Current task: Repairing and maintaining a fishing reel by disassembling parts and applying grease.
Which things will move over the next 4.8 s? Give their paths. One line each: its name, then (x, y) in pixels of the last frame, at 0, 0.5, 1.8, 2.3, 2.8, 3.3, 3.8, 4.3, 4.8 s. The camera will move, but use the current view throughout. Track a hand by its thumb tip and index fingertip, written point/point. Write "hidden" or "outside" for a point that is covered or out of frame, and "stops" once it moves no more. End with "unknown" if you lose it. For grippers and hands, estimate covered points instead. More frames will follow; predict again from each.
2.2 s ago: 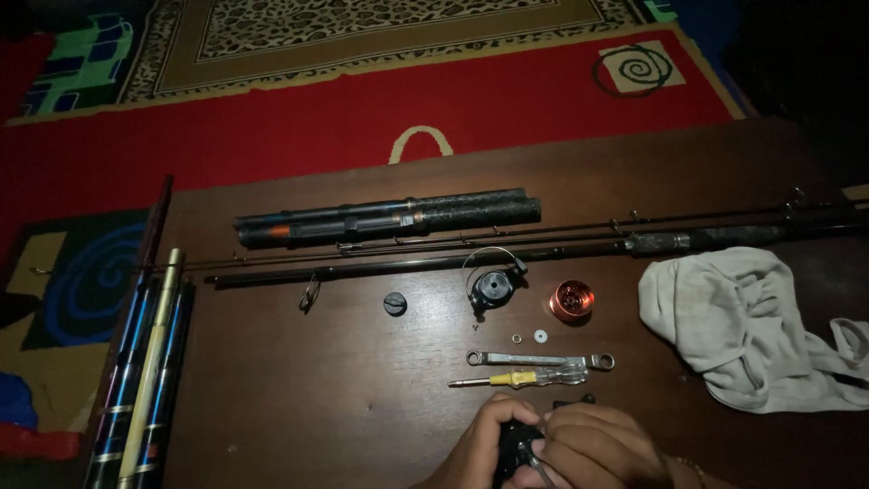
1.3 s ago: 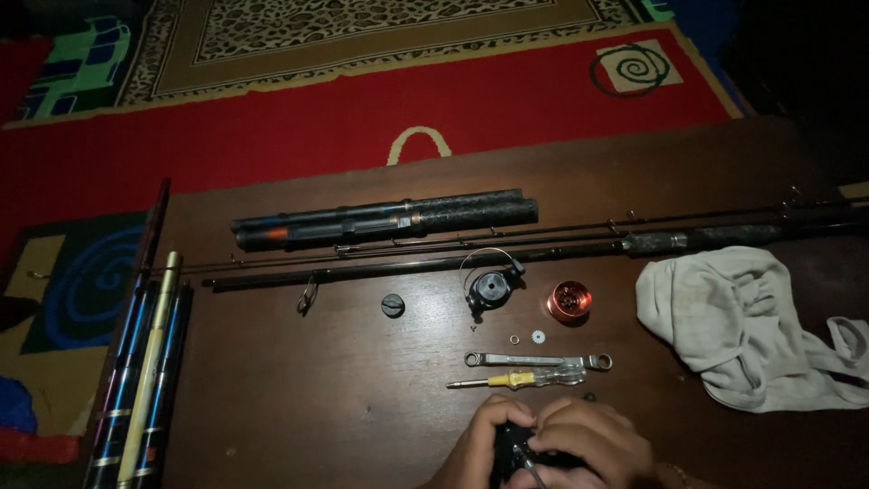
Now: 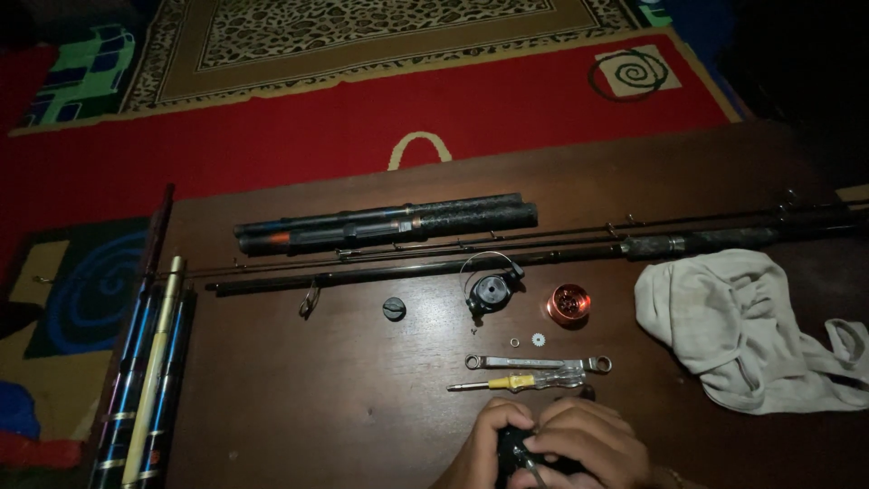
black fishing reel body: (513, 452) (514, 452) (517, 452) (515, 450) (518, 451) (520, 448) (513, 449) (520, 469) (518, 474)
left hand: (538, 464)/(527, 420) (538, 471)/(527, 419) (538, 458)/(528, 419) (538, 463)/(528, 419) (531, 467)/(535, 419) (533, 466)/(540, 425) (493, 452)/(514, 414) (505, 482)/(529, 432) (506, 488)/(527, 438)
right hand: (524, 472)/(532, 446) (530, 463)/(532, 448) (529, 467)/(539, 447) (530, 464)/(536, 445) (533, 469)/(536, 446) (543, 458)/(540, 444) (577, 428)/(557, 409) (557, 472)/(545, 448) (552, 483)/(535, 460)

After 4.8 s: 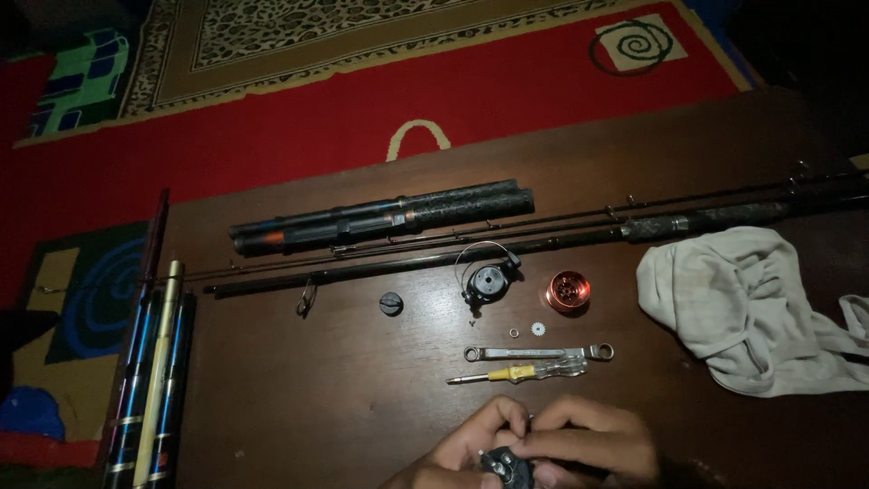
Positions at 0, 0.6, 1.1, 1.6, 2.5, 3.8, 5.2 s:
black fishing reel body: (505, 469) (508, 476) (506, 480) (510, 482) (511, 473) (458, 444) (460, 431)
yellow and clear screwdriver handle: (528, 371) (528, 371) (528, 371) (528, 371) (528, 371) (601, 383) (579, 468)
metal screwdriver shaft: (467, 379) (467, 379) (467, 379) (467, 379) (467, 379) (525, 386) (511, 445)
left hand: (494, 483)/(517, 431) (493, 487)/(524, 441) (504, 484)/(526, 447) (512, 482)/(528, 449) (516, 482)/(522, 429) (462, 465)/(448, 417) (477, 442)/(465, 406)
right hand: (536, 477)/(521, 454) outside/(528, 479) (535, 484)/(537, 483) (545, 482)/outside (548, 460)/(536, 450) (618, 415)/(626, 381) (642, 480)/(637, 479)

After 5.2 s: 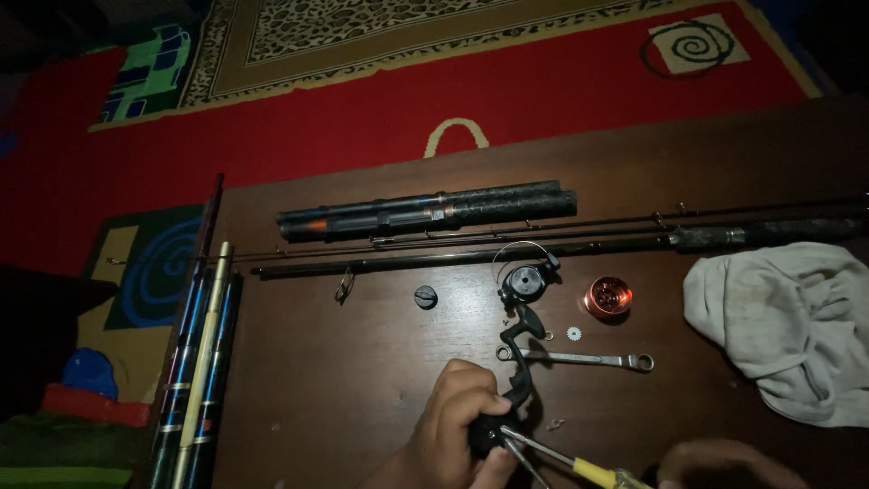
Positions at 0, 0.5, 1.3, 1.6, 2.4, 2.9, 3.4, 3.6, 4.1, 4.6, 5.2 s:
black fishing reel body: (494, 428) (476, 412) (486, 417) (484, 404) (479, 398) (494, 419) (514, 424) (517, 438) (490, 405) (476, 393) (477, 400)
yellow and clear screwdriver handle: (608, 478) (607, 356) (559, 381) (558, 370) (635, 334) (583, 360) (611, 341) (632, 384) (620, 314) (608, 327) (597, 343)
metal screwdriver shaft: (538, 447) (531, 333) (516, 380) (515, 371) (529, 363) (539, 357) (591, 349) (593, 377) (554, 342) (542, 341) (540, 352)
left hand: (510, 440)/(501, 403) (498, 421)/(494, 379) (507, 442)/(508, 397) (496, 426)/(505, 385) (496, 417)/(495, 377) (519, 445)/(521, 397) (519, 450)/(547, 413) (525, 466)/(553, 433) (496, 421)/(516, 389) (488, 412)/(507, 383) (485, 424)/(508, 394)
right hand: outside (632, 391)/(642, 372) (591, 397)/(569, 372) (588, 382)/(575, 361) (601, 354)/(594, 311) (578, 378)/(570, 367) (581, 377)/(573, 368) (572, 402)/(568, 388) (635, 326)/(621, 303) (618, 342)/(615, 317) (611, 349)/(603, 332)

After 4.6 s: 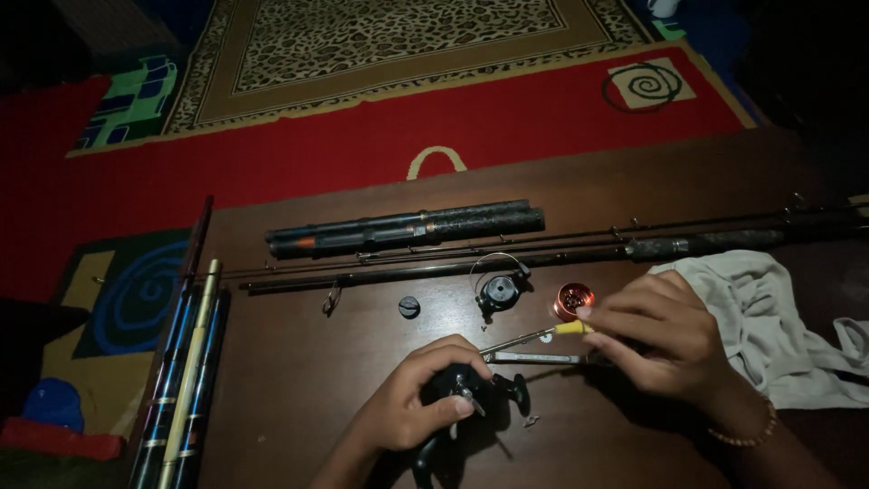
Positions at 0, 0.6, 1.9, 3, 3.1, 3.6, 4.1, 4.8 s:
black fishing reel body: (459, 391) (460, 397) (456, 413) (466, 400) (464, 397) (468, 391) stops
yellow and clear screwdriver handle: (577, 327) (567, 342) (557, 397) (550, 401) stops
metal screwdriver shaft: (519, 341) (517, 351) (515, 407) (502, 401) (499, 397) (502, 397) stops
left hand: (471, 408)/(487, 381) (467, 419)/(488, 392) (463, 437)/(480, 399) (475, 408)/(475, 366) (478, 407)/(472, 362) (480, 396)/(469, 364) (487, 386)/(471, 367) (484, 398)/(480, 361)
right hand: (587, 342)/(583, 318) (581, 348)/(572, 332) (559, 414)/(558, 392) (568, 416)/(561, 391) (566, 418)/(562, 396) (572, 426)/(567, 402) (576, 431)/(569, 408) (573, 428)/(572, 407)

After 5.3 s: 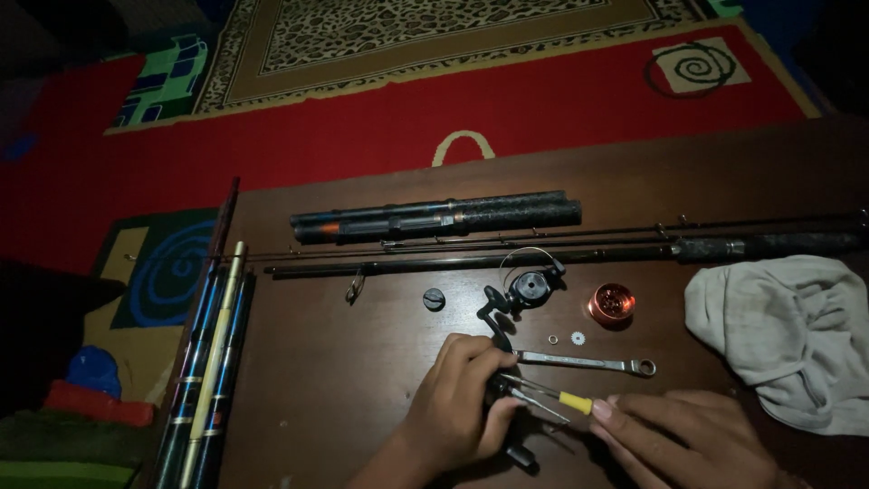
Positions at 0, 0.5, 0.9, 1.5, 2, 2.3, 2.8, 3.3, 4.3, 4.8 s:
black fishing reel body: (500, 386) (514, 396) (504, 416) (502, 431) (524, 454) (533, 466) (543, 431) (548, 402) (559, 436) (557, 433)
yellow and clear screwdriver handle: (581, 405) (594, 406) (607, 391) (590, 429) (601, 479) (586, 480) (584, 446) (583, 415) (642, 435) (638, 443)
metal screwdriver shaft: (531, 386) (548, 391) (553, 376) (562, 441) hidden hidden hidden hidden hidden hidden
left hand: (518, 392)/(510, 356) (525, 410)/(528, 376) (520, 443)/(527, 403) (527, 472)/(522, 405) outside/(541, 414) outside/(553, 410) (532, 468)/(550, 395) (538, 447)/(538, 383) (548, 454)/(543, 423) (535, 439)/(545, 412)
right hand: (604, 429)/(600, 408) (615, 433)/(617, 410) (621, 414)/(604, 376) (597, 432)/(592, 413) (558, 482)/(553, 447) (549, 455)/(557, 448) (565, 460)/(560, 403) (561, 427)/(563, 379) (589, 431)/(574, 411) (585, 433)/(577, 414)

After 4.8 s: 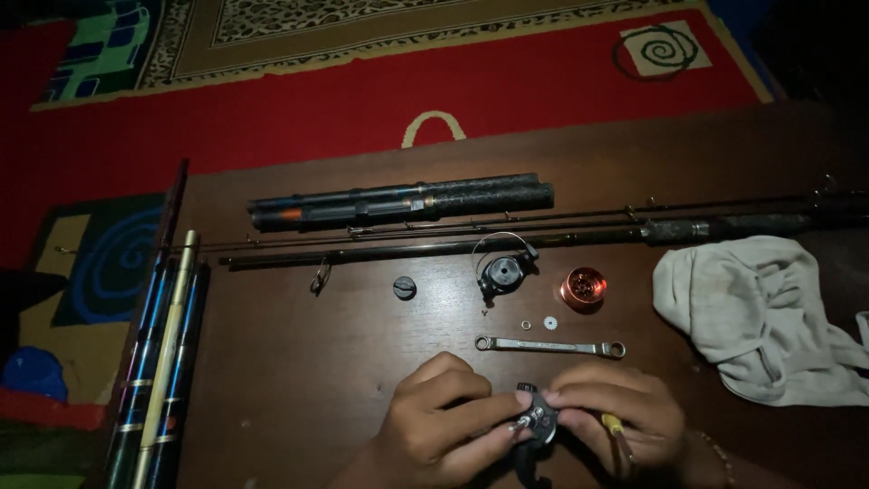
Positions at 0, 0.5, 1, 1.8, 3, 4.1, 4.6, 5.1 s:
yellow and clear screwdriver handle: (612, 425) (617, 437) (623, 434) (632, 419) (621, 430) (623, 435) (622, 429) (629, 401)
left hand: (514, 428)/(524, 400) (526, 427)/(520, 404) (520, 426)/(534, 411) (533, 439)/(527, 410) (531, 431)/(522, 405) (537, 433)/(525, 401) (542, 432)/(524, 403) (543, 437)/(531, 405)
right hand: (561, 418)/(553, 400) (560, 437)/(548, 405) (567, 425)/(548, 406) (571, 426)/(563, 399) (562, 423)/(564, 408) (561, 419)/(567, 410) (561, 418)/(570, 409) (571, 409)/(558, 403)

